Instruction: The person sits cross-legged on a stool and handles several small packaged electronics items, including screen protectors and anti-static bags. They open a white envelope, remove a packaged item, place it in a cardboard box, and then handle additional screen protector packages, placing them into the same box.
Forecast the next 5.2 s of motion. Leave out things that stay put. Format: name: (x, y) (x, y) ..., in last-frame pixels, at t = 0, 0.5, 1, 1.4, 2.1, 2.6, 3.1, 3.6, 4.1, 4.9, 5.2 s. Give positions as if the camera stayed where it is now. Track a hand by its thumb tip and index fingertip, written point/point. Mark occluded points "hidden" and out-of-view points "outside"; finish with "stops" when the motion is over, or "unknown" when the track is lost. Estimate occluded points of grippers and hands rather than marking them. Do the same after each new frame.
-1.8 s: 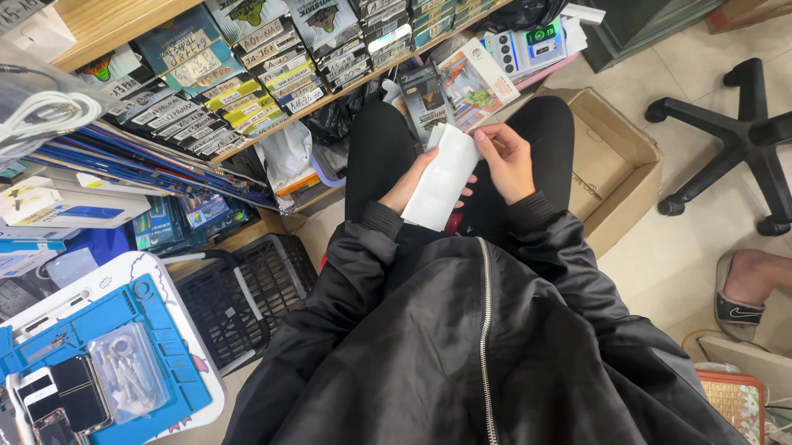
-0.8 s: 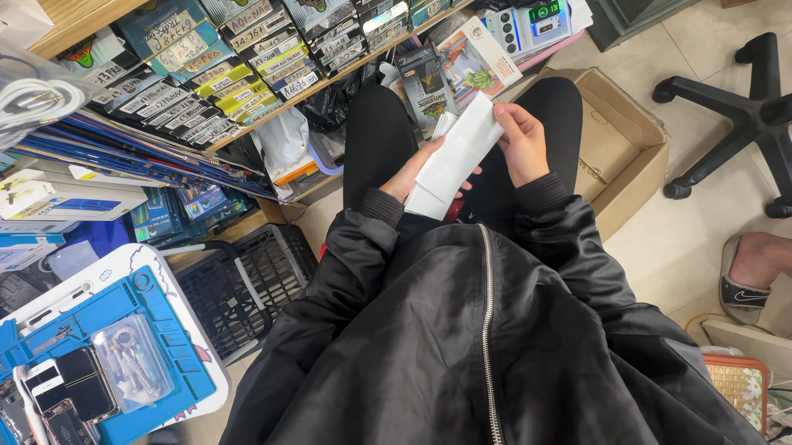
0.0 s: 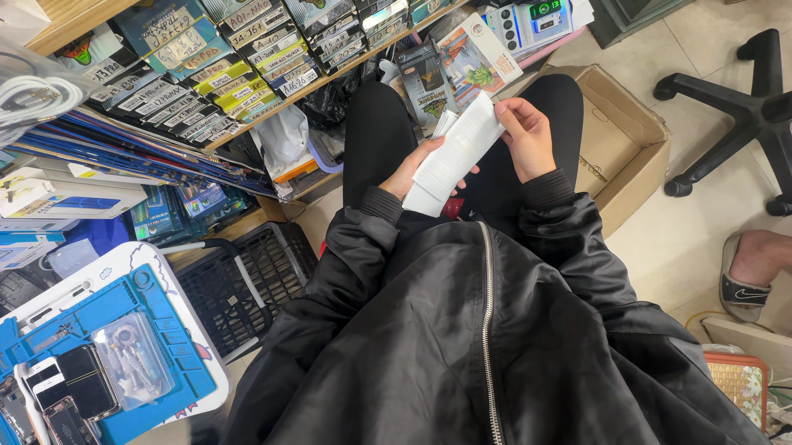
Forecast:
stack of white sleeves: (433, 171) (432, 173) (431, 175) (430, 175) (434, 176) (429, 171) (423, 165) (400, 148) (430, 178) (400, 149) (420, 167)
white paper sleeve: (458, 147) (461, 149) (462, 151) (449, 134) (448, 139) (445, 133) (426, 122) (409, 120) (441, 131) (401, 119) (421, 123)
black HD+ screen protector: hidden (502, 106) (533, 97) (507, 124) (466, 142) (458, 136) (442, 123) (420, 112) (454, 133) (413, 111) (434, 118)
left hand: (442, 135)/(471, 149) (444, 138)/(470, 152) (445, 143)/(473, 154) (428, 127)/(460, 139) (449, 142)/(472, 159) (441, 130)/(470, 140) (424, 122)/(447, 114) (396, 114)/(431, 110) (434, 127)/(468, 138) (393, 114)/(427, 113) (413, 117)/(443, 116)
right hand: (498, 104)/(495, 109) (513, 96)/(503, 102) (569, 83)/(571, 83) (543, 88)/(543, 85) (498, 102)/(496, 110) (487, 109)/(500, 74) (437, 155)/(430, 116) (426, 182)/(402, 157) (480, 124)/(470, 93) (432, 176)/(420, 156) (451, 143)/(447, 118)

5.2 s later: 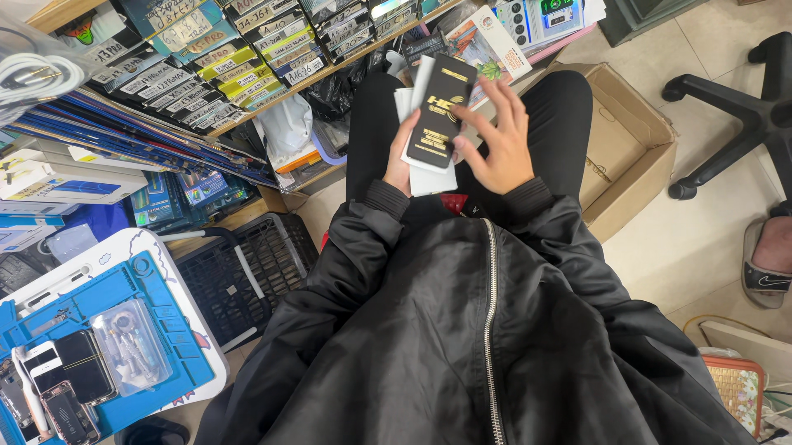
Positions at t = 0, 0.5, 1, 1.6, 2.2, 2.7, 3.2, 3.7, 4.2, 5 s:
white paper sleeve: (428, 116) (432, 117) (436, 119) (423, 115) (427, 115) (440, 119) (450, 122) (455, 124) (455, 126) (424, 113)
black HD+ screen protector: (442, 111) (446, 115) (451, 119) (434, 109) (440, 111) (454, 120) (464, 134) (465, 138) (465, 138) (437, 109)
left hand: (420, 110)/(451, 110) (422, 111)/(459, 114) (427, 115)/(465, 121) (411, 107)/(446, 110) (420, 108)/(453, 116) (435, 117)/(460, 129) (449, 124)/(470, 139) (448, 130)/(467, 148) (454, 129)/(474, 147) (422, 106)/(451, 116)
right hand: (458, 137)/(455, 111) (476, 121)/(471, 88) (489, 112)/(481, 93) (455, 141)/(445, 129) (464, 134)/(450, 137) (465, 131)/(459, 123) (476, 124)/(476, 100) (481, 117)/(485, 95) (471, 126)/(474, 97) (434, 167)/(429, 162)

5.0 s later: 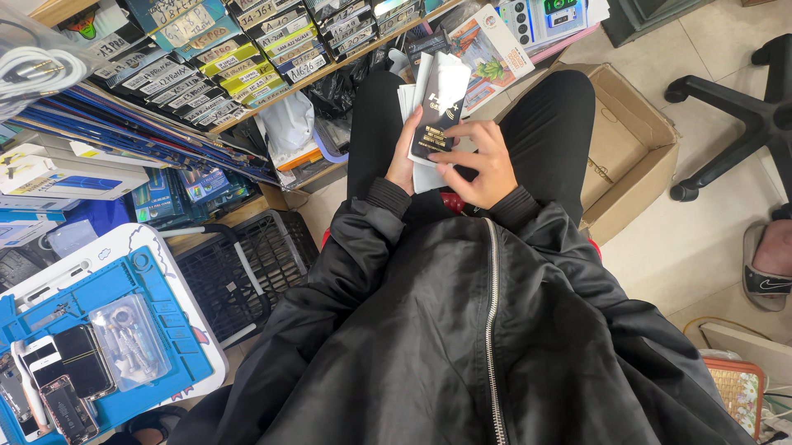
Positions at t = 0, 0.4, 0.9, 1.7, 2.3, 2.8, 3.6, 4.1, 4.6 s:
stack of white sleeves: (421, 151) (434, 160) (418, 133) (435, 135) (442, 138) (440, 133) (428, 128) stops
white paper sleeve: (427, 111) (445, 123) (442, 154) (469, 146) (475, 153) (476, 156) (464, 153) stops
black HD+ screen protector: (441, 108) (463, 121) (466, 131) (576, 66) (536, 74) (525, 81) (502, 94) (494, 100) hidden
left hand: (425, 104)/(454, 114) (448, 119)/(466, 128) (448, 115)/(447, 123) (463, 146)/(459, 131) (468, 154)/(462, 130) (464, 146)/(461, 130) (454, 135)/(451, 119) (457, 137)/(454, 120) (471, 125)/(451, 121)
right hand: (437, 165)/(432, 160) (470, 119)/(468, 117) (467, 123)/(462, 117) (580, 79)/(583, 86) (539, 85)/(545, 85) (529, 90)/(537, 92) (504, 107)/(533, 72) (488, 124)/(513, 96) (476, 133)/(487, 100)

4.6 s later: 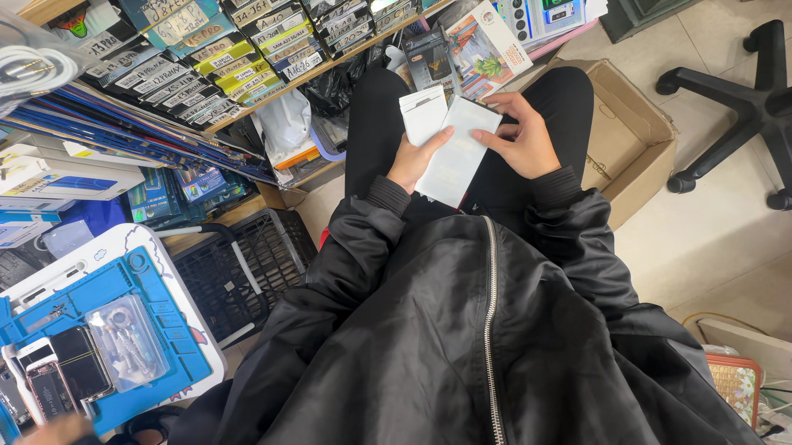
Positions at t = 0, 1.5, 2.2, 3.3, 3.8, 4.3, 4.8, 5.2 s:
stack of white sleeves: (426, 124) (454, 138) (451, 131) (458, 131) (449, 137) (438, 130) (432, 148) (436, 157)
white paper sleeve: (458, 152) (693, 217) (591, 175) (566, 155) hidden hidden hidden hidden
left hand: (470, 123)/(449, 119) (470, 129)/(465, 122) (463, 122)/(460, 122) (460, 107)/(468, 122) (465, 118)/(469, 119) (466, 127)/(452, 124) (453, 113)/(472, 128) (449, 124)/(475, 146)
right hand: (474, 132)/(485, 98) (698, 232)/(700, 242) (599, 180)/(600, 183) (575, 154)/(576, 153) (557, 46)/(551, 48) (468, 130)/(469, 120) (474, 114)/(476, 111) (482, 104)/(479, 110)

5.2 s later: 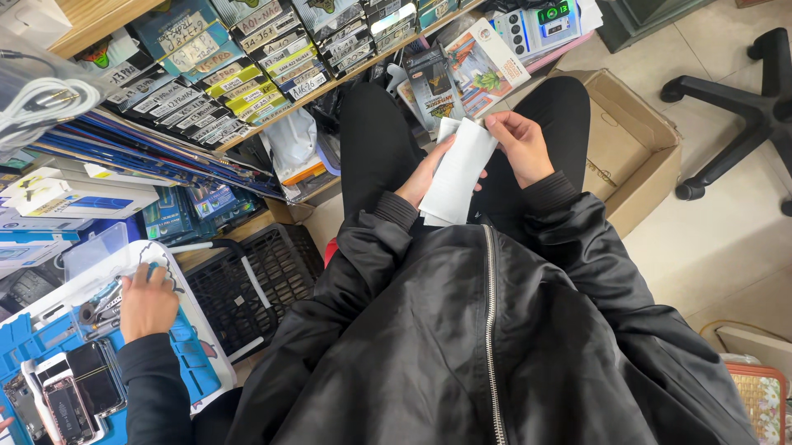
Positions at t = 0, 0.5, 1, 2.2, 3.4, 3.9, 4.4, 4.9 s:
stack of white sleeves: (443, 168) (445, 171) (449, 177) (426, 165) (442, 178) (409, 152) (405, 150) (434, 165)
white paper sleeve: (458, 172) (459, 173) (459, 173) (431, 160) (446, 167) (421, 144) (414, 149) (439, 162)
black HD+ screen protector: hidden (492, 117) (512, 109) (437, 147) (457, 154) (460, 122) (426, 145) (445, 160)
left hand: (454, 137)/(480, 157) (454, 138)/(481, 161) (456, 136)/(482, 162) (418, 122)/(457, 128) (451, 126)/(478, 146) (399, 118)/(415, 120) (398, 120)/(429, 114) (434, 127)/(462, 126)
right hand: (485, 117)/(483, 123) (499, 107)/(496, 112) (530, 95)/(523, 99) (435, 185)/(431, 174) (475, 125)/(478, 118) (488, 131)/(493, 115) (449, 166)/(447, 154) (458, 141)/(472, 98)

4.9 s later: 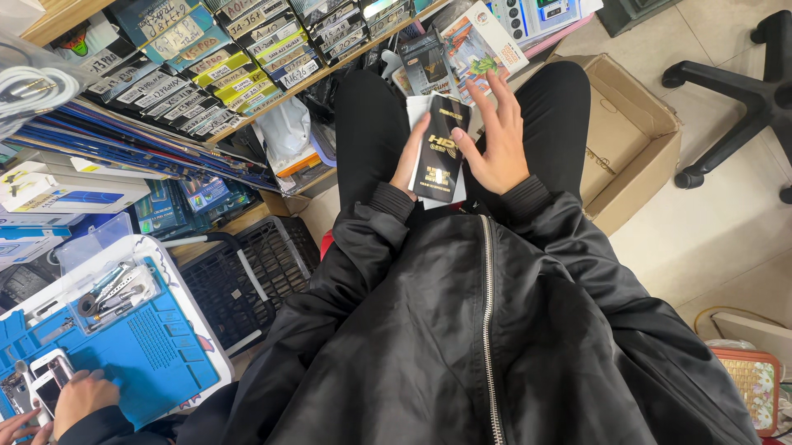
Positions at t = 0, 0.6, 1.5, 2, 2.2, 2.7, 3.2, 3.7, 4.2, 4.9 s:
stack of white sleeves: (431, 153) (415, 148) (433, 153) (414, 148) (405, 147) (429, 152) (418, 148) (415, 149) (425, 151) (406, 145)
white paper sleeve: (436, 151) (423, 143) (437, 151) (422, 142) (412, 140) (433, 147) (425, 143) (423, 142) (429, 147) (409, 140)
black HD+ screen protector: (442, 148) (430, 141) (442, 148) (427, 140) (418, 138) (437, 145) (429, 141) (426, 140) (433, 145) (414, 136)
left hand: (431, 114)/(459, 113) (407, 112)/(444, 113) (432, 112)/(464, 115) (405, 112)/(442, 111) (393, 116)/(431, 116) (423, 110)/(450, 117) (409, 109)/(444, 113) (405, 110)/(441, 112) (420, 104)/(453, 117) (382, 111)/(431, 115)
right hand: (454, 129)/(469, 84) (432, 165)/(418, 136) (455, 140)/(441, 108) (439, 164)/(427, 143) (430, 183)/(425, 168) (455, 132)/(453, 121) (437, 153)/(434, 146) (440, 149)/(437, 147) (456, 126)/(457, 110) (439, 159)/(433, 170)

